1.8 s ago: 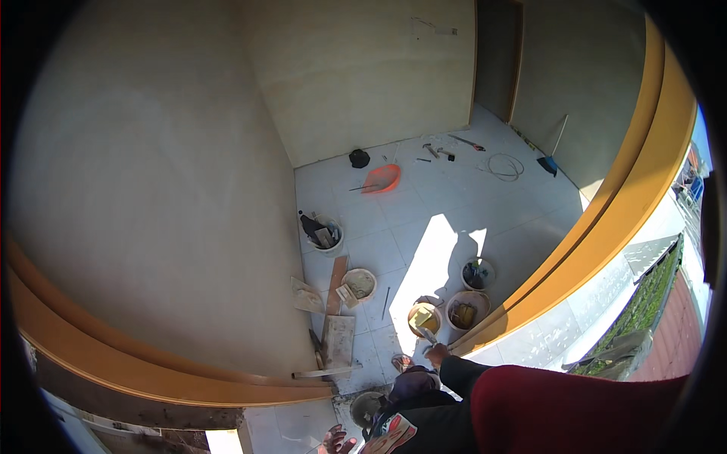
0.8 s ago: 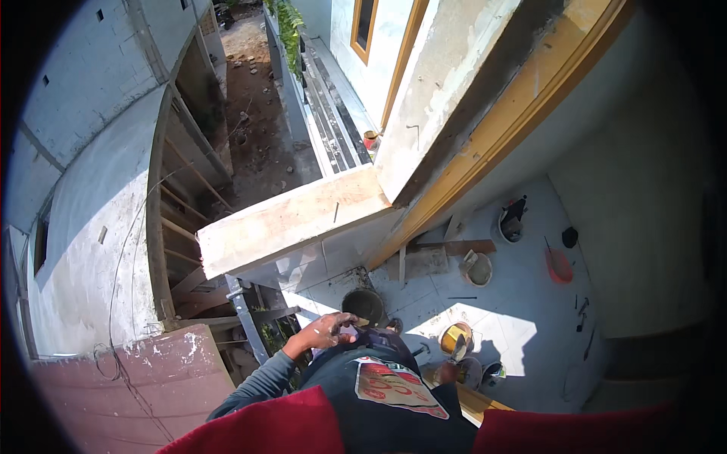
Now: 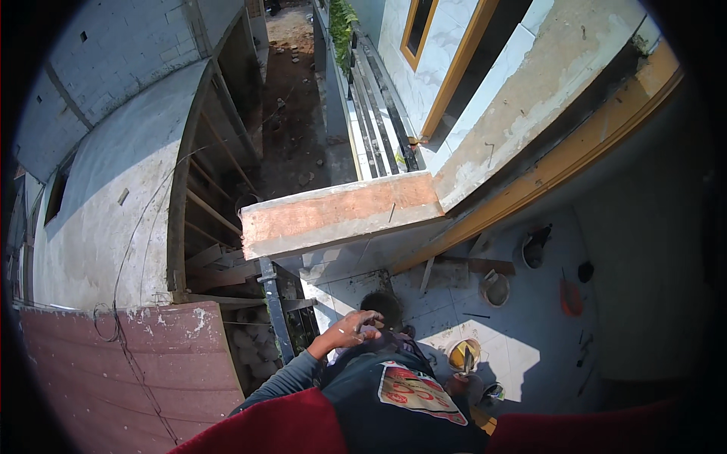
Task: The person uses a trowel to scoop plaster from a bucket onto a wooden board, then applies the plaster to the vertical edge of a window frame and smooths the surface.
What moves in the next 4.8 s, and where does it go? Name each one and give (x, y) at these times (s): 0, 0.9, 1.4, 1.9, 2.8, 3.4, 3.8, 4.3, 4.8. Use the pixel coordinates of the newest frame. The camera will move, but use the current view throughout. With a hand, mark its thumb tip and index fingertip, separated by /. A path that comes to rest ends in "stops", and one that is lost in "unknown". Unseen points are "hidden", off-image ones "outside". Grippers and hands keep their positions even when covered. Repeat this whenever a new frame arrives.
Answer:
metal trowel with wooden handle: (468, 363) (445, 394) (465, 372) (464, 348) (494, 311) (464, 330) (430, 342) (452, 337) (436, 333)
wooden plastering board (float): (488, 280) (488, 280) (488, 280) (488, 280) (440, 311) (413, 326) (411, 327) (418, 322) (418, 325)
pink bucket of light plaster: (495, 289) (495, 289) (495, 289) (495, 289) (491, 294) (469, 303) (447, 316) (451, 310) (451, 310)
left hand: (380, 335)/(381, 319) (395, 345)/(405, 332) (434, 343)/(438, 334) (478, 291)/(476, 281) (422, 311)/(424, 311) (396, 329)/(398, 329) (393, 331)/(395, 330) (398, 322)/(402, 323) (402, 325)/(403, 326)
right hand: (448, 375)/(449, 377) (429, 397)/(425, 400) (450, 376)/(449, 379) (454, 350)/(450, 352) (490, 304)/(488, 302) (462, 324)/(459, 321) (428, 334)/(426, 334) (448, 341)/(449, 342) (434, 343)/(433, 343)

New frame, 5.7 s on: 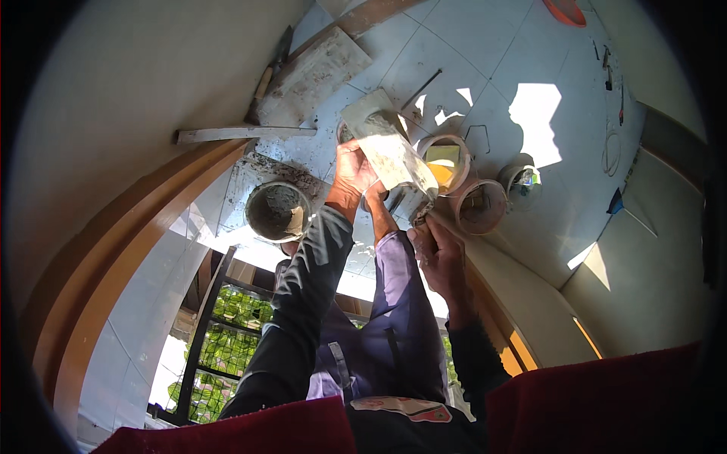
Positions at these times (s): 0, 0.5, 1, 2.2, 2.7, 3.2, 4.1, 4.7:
metal trowel with wooden handle: (413, 209) outside outside outside hidden hidden hidden hidden
wooden plastering board (float): (390, 150) (248, 432) hidden outside outside outside hidden hidden
left hand: (360, 136)/(381, 131) (207, 372)/(243, 361) unknown
right hand: (413, 236)/(420, 223) outside outside outside unknown

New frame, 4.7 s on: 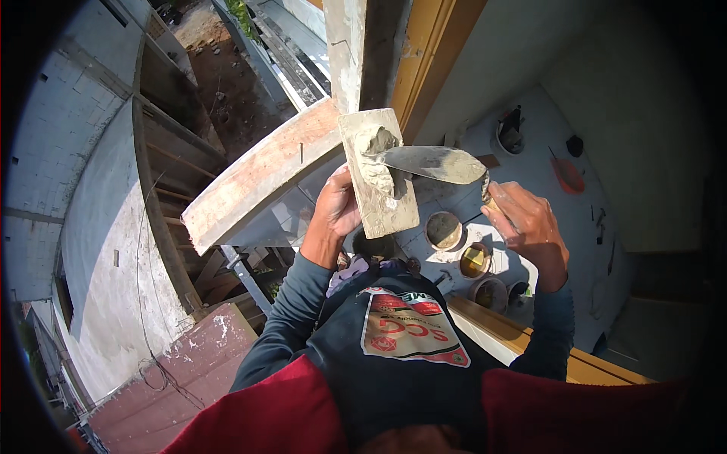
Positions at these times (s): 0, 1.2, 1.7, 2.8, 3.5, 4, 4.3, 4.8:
metal trowel with wooden handle: (454, 168) (430, 132) (383, 67) (362, 114) (403, 166) (415, 135) (395, 66) (363, 110)
wooden plastering board (float): (379, 173) (354, 145) (299, 160) (297, 176) (295, 159) (323, 172) (293, 173) (264, 194)
left hand: (360, 169)/(373, 152) (323, 141)/(352, 123) (273, 162)/(296, 140) (273, 179)/(297, 157) (270, 161)/(292, 139) (296, 172)/(321, 153) (272, 175)/(293, 154) (244, 197)/(261, 174)
right hand: (490, 215)/(492, 191) (440, 169)/(452, 153) (388, 129)/(373, 117) (376, 179)/(360, 172) (430, 199)/(438, 189) (427, 173)/(439, 163) (390, 130)/(379, 121) (380, 153)/(354, 155)

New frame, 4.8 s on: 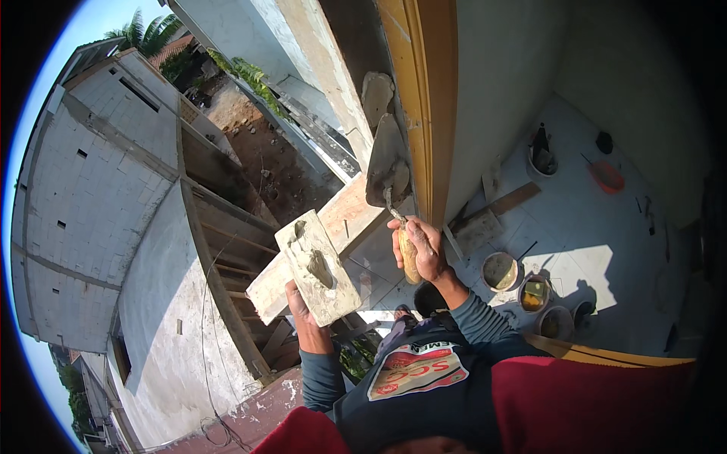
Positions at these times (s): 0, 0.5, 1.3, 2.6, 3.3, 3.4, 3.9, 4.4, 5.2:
metal trowel with wooden handle: (389, 182) (379, 170) (383, 163) (484, 176) (471, 158) (466, 177) (491, 168) (457, 178) (463, 268)
wooden plastering board (float): (318, 268) (316, 273) (312, 276) (336, 251) (337, 250) (338, 250) (345, 253) (349, 254) (345, 244)
left hand: (300, 272)/(313, 251) (297, 277)/(310, 258) (293, 282)/(307, 259) (318, 255)/(332, 237) (321, 252)/(334, 234) (321, 252)/(335, 234) (328, 254)/(344, 237) (330, 253)/(346, 237) (327, 238)/(350, 226)
right hand: (411, 218)/(390, 224) (399, 202)/(376, 212) (405, 196)/(386, 207) (486, 228)/(491, 216) (469, 223)/(483, 223) (468, 230)/(482, 230) (469, 237)/(489, 225) (454, 229)/(467, 230) (453, 300)/(457, 304)

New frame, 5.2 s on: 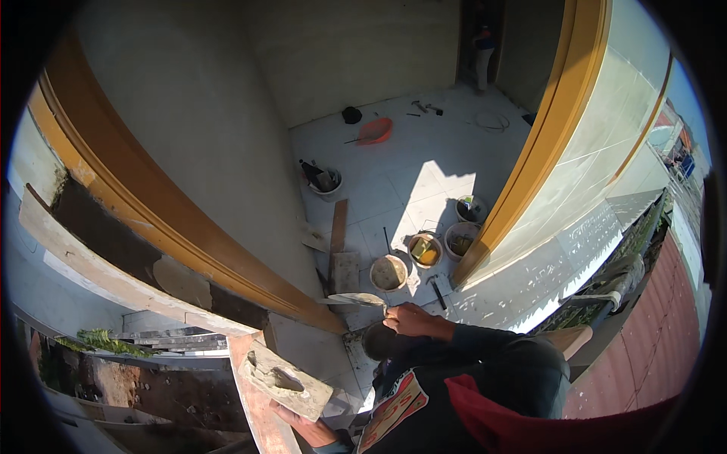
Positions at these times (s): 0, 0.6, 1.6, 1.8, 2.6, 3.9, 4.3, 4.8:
metal trowel with wooden handle: (363, 301) (480, 299) (496, 307) (492, 302) (483, 294) (332, 314) (302, 305) (273, 289)
wooden plastering board (float): (285, 382) (313, 348) (339, 313) (339, 317) (336, 345) (296, 355) (274, 358) (259, 348)
left hand: (271, 393)/(272, 369) (300, 364)/(298, 340) (330, 323)/(328, 302) (329, 327)/(328, 303) (329, 359)/(320, 333) (278, 371)/(277, 344) (266, 376)/(259, 346) (247, 365)/(242, 338)
right hand: (386, 322)/(392, 320) (473, 309)/(473, 300) (491, 318)/(494, 320) (490, 314)/(494, 314) (485, 305)/(486, 306) (370, 284)/(356, 283) (338, 291)/(325, 283) (310, 287)/(300, 275)

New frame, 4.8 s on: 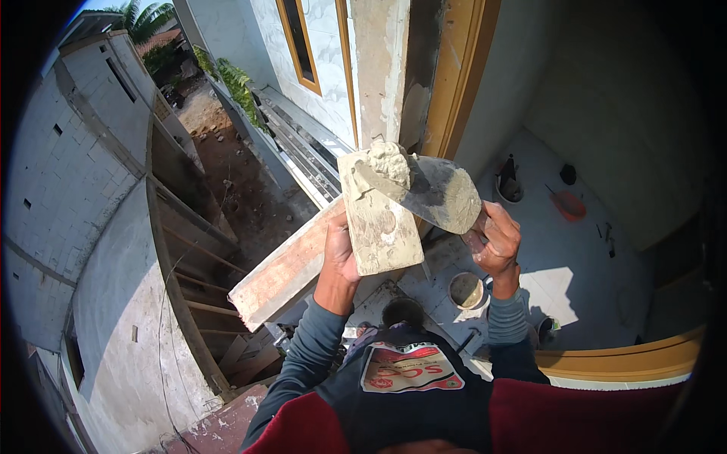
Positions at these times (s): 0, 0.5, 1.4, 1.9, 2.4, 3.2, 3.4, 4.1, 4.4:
metal trowel with wooden handle: (443, 196) (456, 228) (457, 174) (403, 113) (396, 164) (382, 155) (408, 159) (432, 94) (442, 108)
wooden plastering board (float): (379, 212) (383, 222) (363, 232) (322, 246) (318, 246) (313, 256) stops
left hand: (355, 210)/(379, 192) (357, 221)/(385, 202) (337, 235)/(360, 215) (299, 249)/(316, 228) (295, 247)/(313, 227) (291, 261)/(308, 240) stops
right hand: (463, 227)/(472, 213) (504, 248)/(501, 234) (476, 208)/(489, 194) (424, 150)/(395, 153) (427, 201)/(396, 209) (400, 196)/(375, 205) (442, 192)/(410, 202) (472, 122)/(438, 135) (480, 134)/(449, 147)

